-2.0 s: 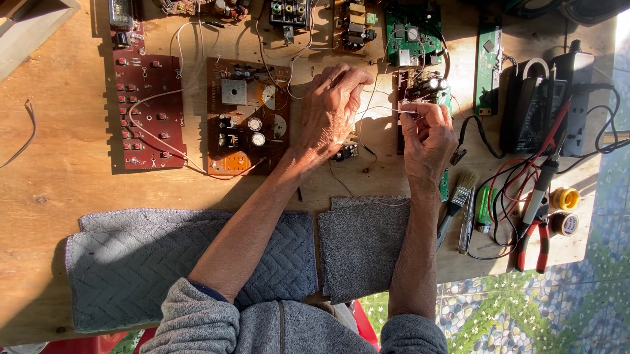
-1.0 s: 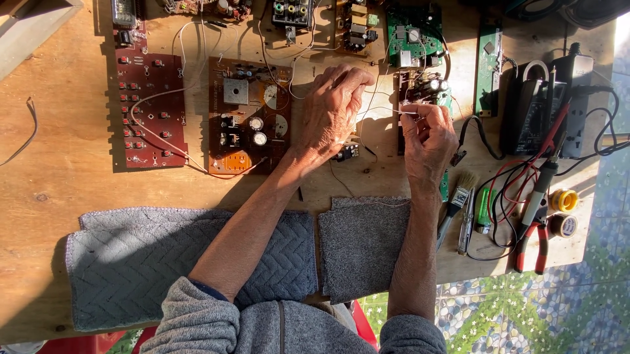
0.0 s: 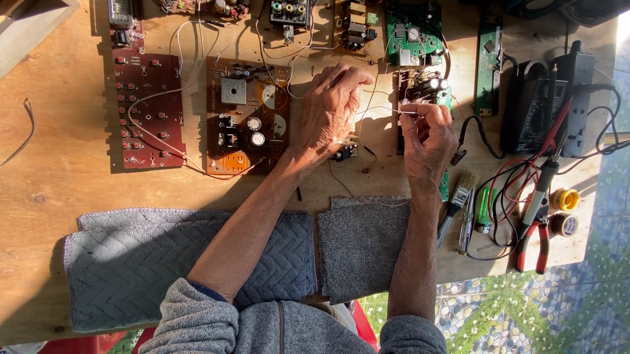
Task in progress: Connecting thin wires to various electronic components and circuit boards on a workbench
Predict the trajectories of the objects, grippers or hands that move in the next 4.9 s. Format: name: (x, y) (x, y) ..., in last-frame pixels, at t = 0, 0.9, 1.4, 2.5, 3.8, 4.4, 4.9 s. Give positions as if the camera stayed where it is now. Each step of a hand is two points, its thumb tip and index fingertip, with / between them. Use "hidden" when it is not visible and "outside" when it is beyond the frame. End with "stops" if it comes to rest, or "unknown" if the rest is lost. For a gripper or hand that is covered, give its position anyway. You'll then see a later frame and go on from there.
left hand: (350, 87)/(364, 82) (359, 84)/(366, 85) stops

